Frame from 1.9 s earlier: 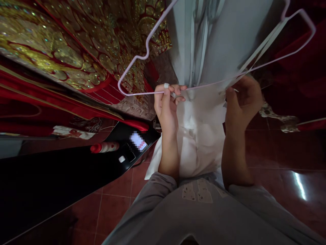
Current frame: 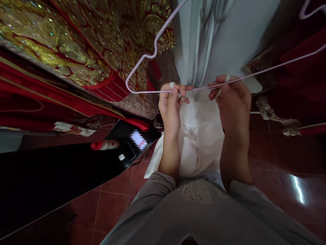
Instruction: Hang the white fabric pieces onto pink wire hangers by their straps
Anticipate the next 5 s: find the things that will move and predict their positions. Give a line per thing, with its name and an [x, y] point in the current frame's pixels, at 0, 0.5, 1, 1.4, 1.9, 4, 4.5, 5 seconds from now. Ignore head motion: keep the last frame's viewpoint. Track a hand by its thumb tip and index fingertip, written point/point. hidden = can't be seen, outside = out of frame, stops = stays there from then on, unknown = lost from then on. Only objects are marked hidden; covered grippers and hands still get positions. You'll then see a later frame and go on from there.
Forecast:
pink wire hanger: [224, 83] [232, 79] [237, 79] [238, 79] [236, 79] [225, 80] [231, 83] [233, 80]
left hand: [176, 84]/[177, 90] [157, 94]/[153, 86] [163, 92]/[144, 79] [166, 68]/[152, 69] [142, 71]/[144, 72] [131, 78]/[155, 95] [152, 89]/[165, 92] [135, 85]/[148, 79]
right hand: [223, 82]/[221, 82] [235, 72]/[230, 79] [238, 71]/[234, 80] [237, 72]/[231, 82] [236, 71]/[230, 83] [263, 87]/[266, 88] [230, 79]/[225, 93] [222, 78]/[221, 89]

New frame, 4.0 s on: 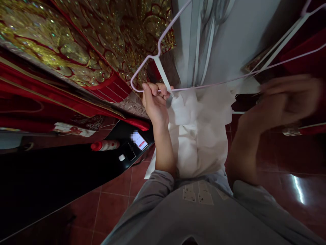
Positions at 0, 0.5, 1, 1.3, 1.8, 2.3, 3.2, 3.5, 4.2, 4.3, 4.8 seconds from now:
pink wire hanger: [227, 81] [232, 84] [234, 80] [236, 78] [228, 80] [226, 82] [228, 83] [227, 81] [237, 80] stops
left hand: [132, 79]/[156, 96] [153, 90]/[166, 93] [137, 86]/[150, 80] [123, 95]/[125, 79] [155, 86]/[163, 90] [152, 83]/[161, 90] [149, 84]/[159, 91] [151, 82]/[160, 90] [142, 91]/[143, 90] [139, 95]/[139, 94] [159, 82]/[147, 79]
right hand: [264, 88]/[268, 88] [231, 80]/[226, 94] [223, 79]/[222, 90] [224, 79]/[225, 87] [228, 82]/[222, 89] [244, 84]/[247, 83] unknown

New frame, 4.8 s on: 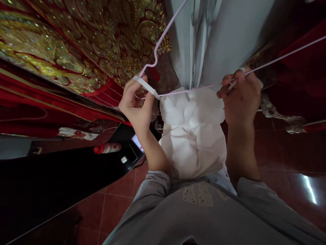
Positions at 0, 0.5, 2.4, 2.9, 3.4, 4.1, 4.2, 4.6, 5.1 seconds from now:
pink wire hanger: [229, 80] [228, 81] [224, 79] [221, 82] [221, 84] [222, 81] [223, 80] [226, 79] [229, 81]
left hand: [152, 86]/[141, 84] [153, 70]/[131, 75] [155, 87]/[154, 92] [151, 84]/[153, 92] [151, 84]/[151, 93] [155, 87]/[156, 95] [158, 89]/[159, 95] [163, 99]/[173, 107] [116, 104]/[119, 92]
right hand: [241, 72]/[236, 80] [241, 72]/[237, 79] [274, 47]/[296, 24] unknown

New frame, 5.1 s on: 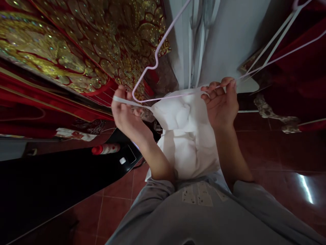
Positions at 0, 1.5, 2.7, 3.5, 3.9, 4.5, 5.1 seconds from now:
pink wire hanger: [227, 82] [212, 82] [207, 87] [233, 88] [232, 84] [237, 81] [228, 84]
white fabric piece with straps: [186, 131] [195, 130] [195, 133] [192, 138] [188, 136] [190, 137] [191, 135]
left hand: [116, 104]/[120, 92] [151, 86]/[158, 92] [146, 87]/[155, 94] [158, 92]/[162, 96] [133, 98]/[133, 94] [160, 70]/[150, 75] [163, 89]/[168, 92]
right hand: [236, 76]/[221, 88] [258, 65]/[240, 83] unknown

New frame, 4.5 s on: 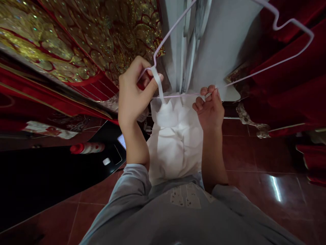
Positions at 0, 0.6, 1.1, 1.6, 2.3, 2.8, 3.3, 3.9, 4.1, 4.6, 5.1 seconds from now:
pink wire hanger: [219, 88] [212, 89] [209, 88] [203, 88] [200, 87] [211, 88] [207, 92] [208, 90] [208, 90] [203, 90] [199, 89]
white fabric piece with straps: [177, 136] [179, 134] [185, 132] [184, 130] [183, 131] [179, 132] [178, 133] [178, 131] [177, 130] [178, 132] [182, 133]
left hand: [152, 70]/[142, 73] [154, 88]/[159, 92] [149, 86]/[156, 92] [144, 81]/[151, 90] [143, 82]/[151, 90] [150, 86]/[155, 91] [157, 99]/[159, 101] [126, 87]/[135, 96] [97, 72]/[108, 58] [147, 87]/[155, 94] [147, 85]/[154, 96]
right hand: [215, 88]/[206, 95] [211, 88]/[202, 94] [254, 91]/[261, 79] [262, 68]/[272, 56] unknown

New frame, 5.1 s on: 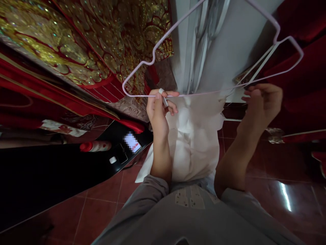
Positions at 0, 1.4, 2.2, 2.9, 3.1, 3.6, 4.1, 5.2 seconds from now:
pink wire hanger: [211, 92] [216, 92] [227, 90] [226, 90] [226, 90] [230, 89] [218, 90] [218, 92]
left hand: [157, 87]/[163, 98] [156, 88]/[164, 98] [160, 89]/[161, 92] [147, 90]/[135, 76] [160, 76]/[150, 72] [139, 75]/[145, 81] [134, 85]/[146, 98] [133, 83]/[147, 98]

